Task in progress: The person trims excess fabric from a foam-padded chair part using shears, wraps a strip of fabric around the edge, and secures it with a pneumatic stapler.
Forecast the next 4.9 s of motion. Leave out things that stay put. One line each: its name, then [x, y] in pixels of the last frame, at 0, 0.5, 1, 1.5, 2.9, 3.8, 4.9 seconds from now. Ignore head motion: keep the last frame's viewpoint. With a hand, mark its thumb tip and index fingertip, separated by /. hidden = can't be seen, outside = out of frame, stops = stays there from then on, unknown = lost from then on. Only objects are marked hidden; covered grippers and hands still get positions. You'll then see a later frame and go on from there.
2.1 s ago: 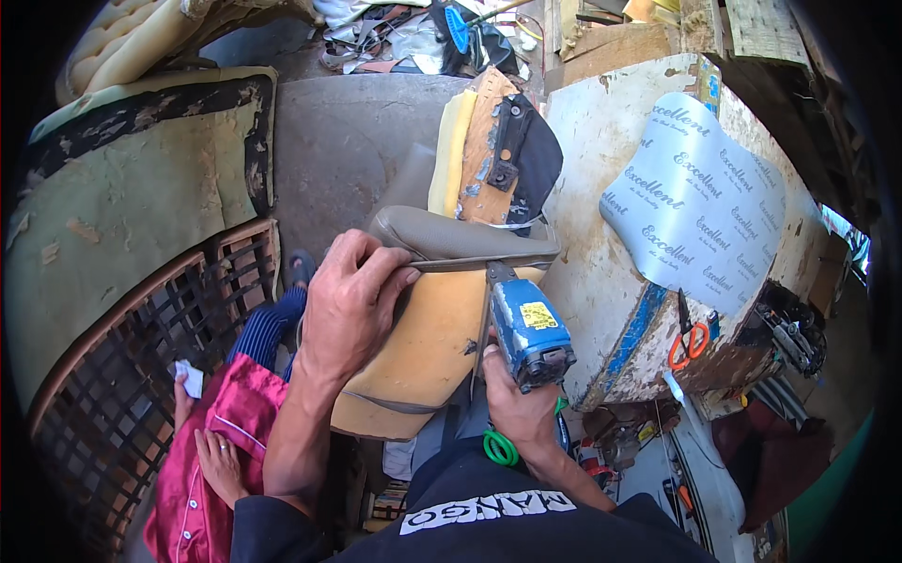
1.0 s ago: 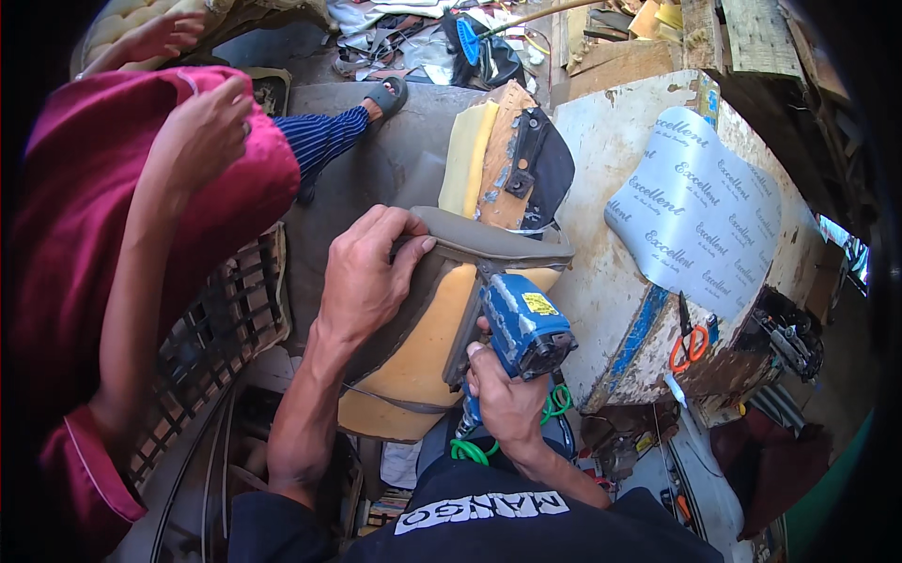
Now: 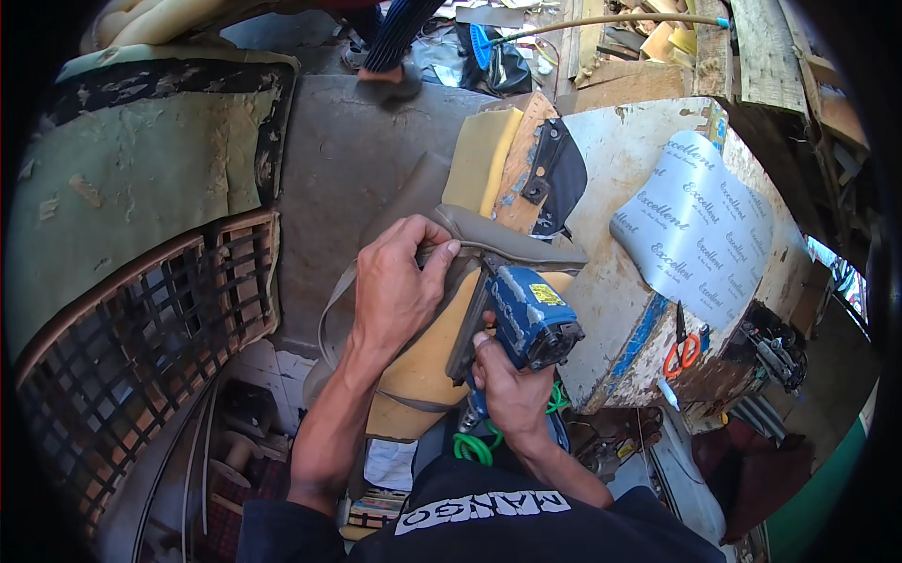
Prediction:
blue pneumatic stapler: [527, 314] [531, 307] [527, 302] [538, 294] [526, 299] [534, 309] [520, 297]
foam-padded chair part with gray upholstery: [454, 274] [449, 277] [441, 275] [432, 277] [433, 277] [436, 287] [431, 290]
long gray fabric strip: [430, 248] [368, 272] [364, 274] [362, 305] [377, 322] [372, 322] [394, 334]
left hand: [451, 247]/[439, 243] [457, 242]/[445, 238] [454, 245]/[444, 240] [448, 255]/[442, 253] [456, 246]/[453, 258] [453, 254]/[463, 261] [455, 258]/[452, 269]
right hand: [481, 337]/[486, 318] [494, 340]/[497, 312] [493, 333]/[496, 309] [508, 329]/[509, 305] [512, 344]/[516, 299] [523, 341]/[535, 337] [518, 334]/[511, 288]

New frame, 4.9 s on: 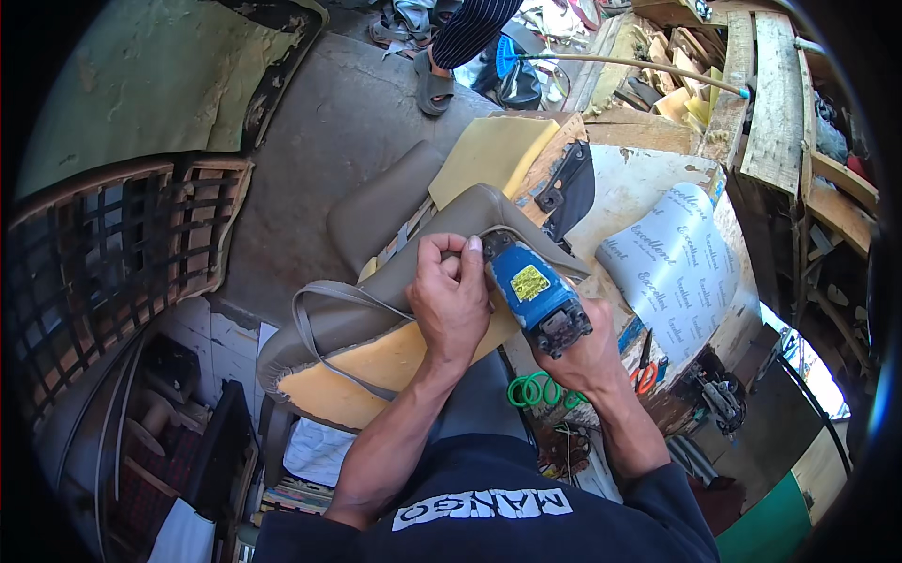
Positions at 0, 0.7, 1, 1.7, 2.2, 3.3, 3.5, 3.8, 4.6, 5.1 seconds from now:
blue pneumatic stapler: [533, 291] [532, 281] [523, 306] [519, 299] [507, 324] [482, 333] [487, 340] [469, 355] [450, 369] [450, 360]
foam-padded chair part with gray upholstery: [440, 267] [433, 269] [431, 278] [428, 279] [430, 286] [422, 297] [424, 300] [419, 302] [409, 308] [400, 312]
long gray fabric strip: [388, 307] [366, 318] [368, 323] [355, 326] [348, 333] [328, 346] [325, 352] [326, 351] [372, 343] [359, 346]
left hand: [475, 240]/[466, 251] [460, 267]/[448, 259] [458, 273]/[451, 272] [446, 283]/[437, 282] [432, 304]/[425, 293] [410, 321]/[408, 305] [406, 326]/[406, 315] [410, 329]/[409, 317] [370, 344]/[369, 331] [346, 352]/[352, 338]
right hand: [522, 328]/[528, 281] [523, 317]/[533, 276] [516, 338]/[520, 289] [515, 330]/[519, 290] [498, 358]/[502, 319] [477, 361]/[484, 339] [472, 370]/[481, 353] [460, 386]/[462, 354] [437, 401]/[443, 361] [429, 389]/[440, 373]

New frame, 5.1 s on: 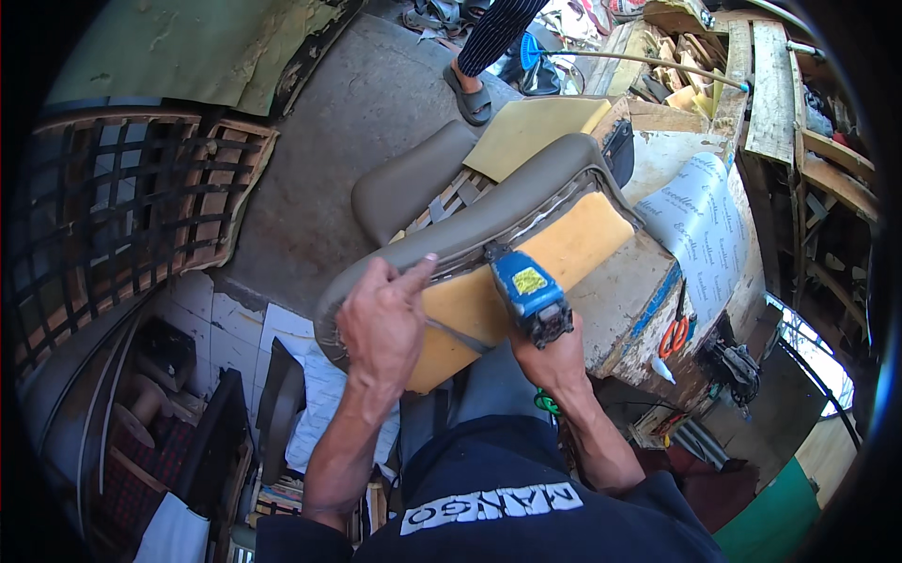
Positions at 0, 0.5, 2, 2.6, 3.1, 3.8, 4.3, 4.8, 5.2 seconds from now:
blue pneumatic stapler: [528, 290] [507, 312] [491, 321] [481, 322] [472, 326] [464, 308] [441, 324] [436, 325] [418, 336]
foam-padded chair part with gray upholstery: [486, 234] [478, 241] [450, 231] [465, 249] [476, 253] [472, 248] [468, 249] [463, 247] [457, 249]
long gray fabric strip: [437, 272] [420, 278] [318, 292] [399, 279] [388, 280] [382, 276] [385, 282] [375, 284] [376, 289]
left hand: [421, 279]/[429, 264] [404, 289]/[414, 270] [211, 444]/[221, 441] [394, 292]/[383, 279] [375, 280]/[376, 248] [367, 281]/[372, 255] [372, 281]/[377, 256] [358, 288]/[362, 268] [359, 292]/[363, 270]
right hand: [507, 322]/[516, 307] [482, 344]/[483, 327] [484, 347]/[492, 320] [465, 345]/[492, 316] [462, 348]/[475, 318] [448, 334]/[460, 301] [421, 353]/[431, 320] [417, 352]/[427, 320] [401, 361]/[407, 350]

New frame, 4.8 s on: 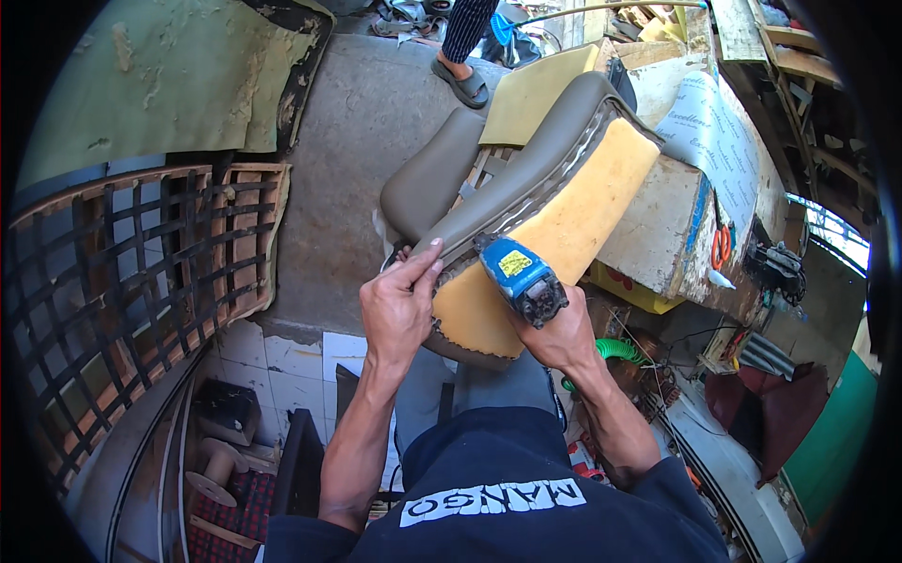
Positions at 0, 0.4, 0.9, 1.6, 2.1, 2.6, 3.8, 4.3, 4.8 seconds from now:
blue pneumatic stapler: [520, 276] [507, 290] [499, 300] [500, 305] [501, 313] [504, 316] [487, 326] [486, 333] [480, 334]
foam-padded chair part with gray upholstery: [524, 197] [520, 200] [512, 203] [508, 209] [512, 211] [505, 212] [498, 223] stops
long gray fabric strip: [451, 255] [453, 259] [442, 266] [445, 271] [446, 277] [445, 277] [438, 287] stops
left hand: [436, 263]/[434, 243] [438, 267]/[436, 245] [425, 276]/[420, 252] [434, 286]/[426, 263] [439, 293]/[425, 264] [437, 290]/[425, 260] [429, 304]/[416, 278] [427, 296]/[414, 271] [433, 310]/[418, 283]
right hand: [509, 307]/[509, 275] [497, 319]/[500, 308] [491, 331]/[489, 291] [492, 339]/[487, 299] [497, 346]/[489, 303] [494, 343]/[499, 325] [487, 351]/[482, 309] [496, 351]/[485, 313] [487, 353]/[479, 316]

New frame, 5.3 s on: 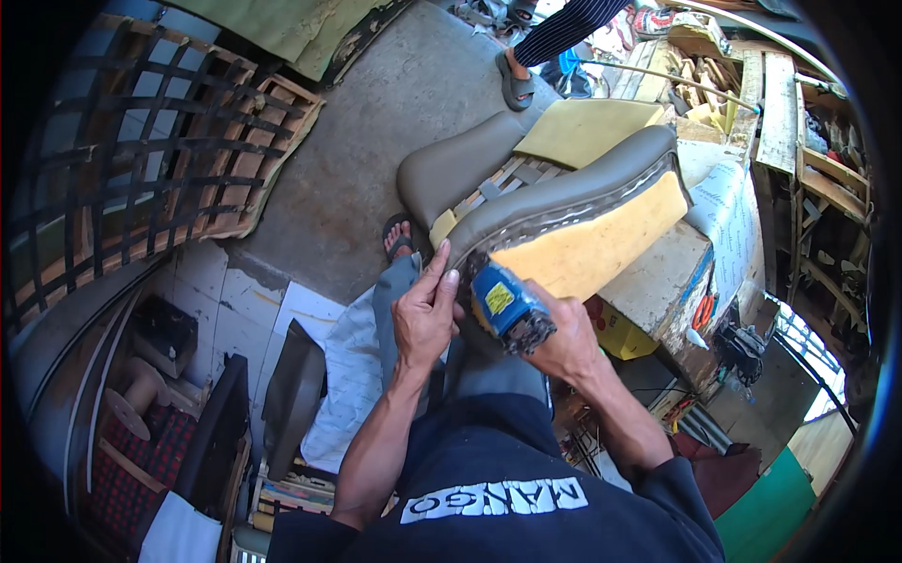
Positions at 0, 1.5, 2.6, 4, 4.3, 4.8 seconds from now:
blue pneumatic stapler: [505, 303] [510, 324] [522, 311] [531, 312] [532, 320] [536, 321]
foam-padded chair part with gray upholstery: [552, 214] [538, 227] [517, 240] [511, 252] stops
long gray fabric strip: [469, 253] [471, 273] [471, 286] [488, 299] [492, 299] [495, 294]
left hand: [455, 278]/[444, 248] [465, 295]/[436, 278] [475, 310]/[436, 293] [502, 327]/[462, 321] [512, 328]/[471, 323] [517, 327]/[476, 325]
right hand: [513, 329]/[513, 287] [534, 345]/[515, 304] [558, 333]/[528, 292] [569, 328]/[529, 291] [570, 333]/[529, 299] [568, 336]/[532, 299]

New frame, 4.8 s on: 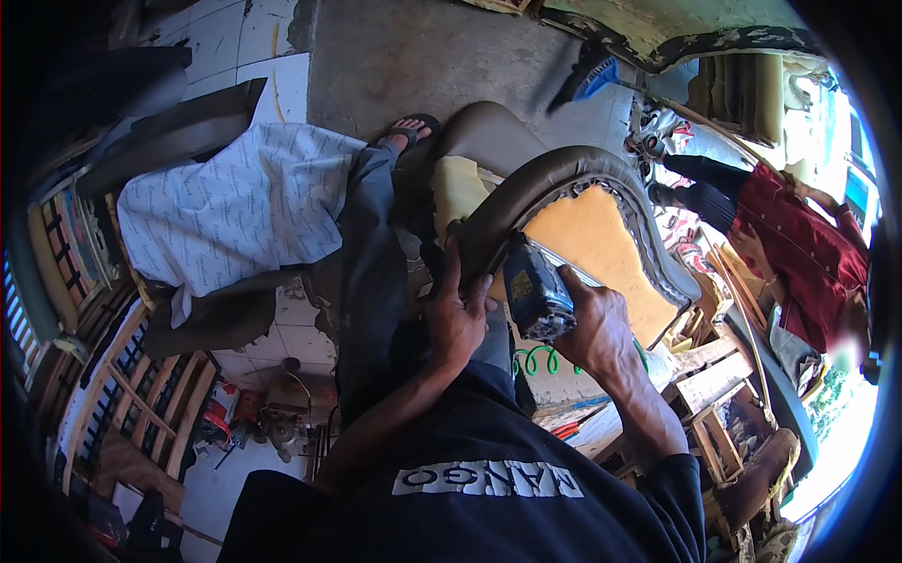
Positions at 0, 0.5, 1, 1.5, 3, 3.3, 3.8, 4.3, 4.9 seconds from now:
blue pneumatic stapler: [534, 289] [519, 301] [514, 307] [507, 316] [492, 340] [492, 337] [492, 337] [539, 326] [532, 297]
foam-padded chair part with gray upholstery: [568, 222] [564, 224] [573, 226] [568, 230] [560, 234] [560, 233] [562, 235] [572, 240] [597, 238]
long gray fabric strip: [505, 236] [504, 236] [506, 233] [503, 238] [500, 250] [500, 249] [502, 249] [506, 216] [557, 156]
left hand: [487, 281]/[452, 241] [484, 277]/[451, 234] [475, 282]/[449, 234] [476, 285]/[452, 236] [471, 290]/[449, 246] [472, 286]/[451, 245] [470, 287]/[449, 245] [442, 270]/[437, 222] [507, 206]/[504, 151]
right hand: [545, 328]/[554, 268] [535, 338]/[540, 281] [532, 339]/[538, 293] [521, 350]/[528, 301] [508, 367]/[508, 326] [506, 365]/[509, 322] [508, 358]/[512, 326] [518, 345]/[542, 317] [508, 302]/[538, 290]

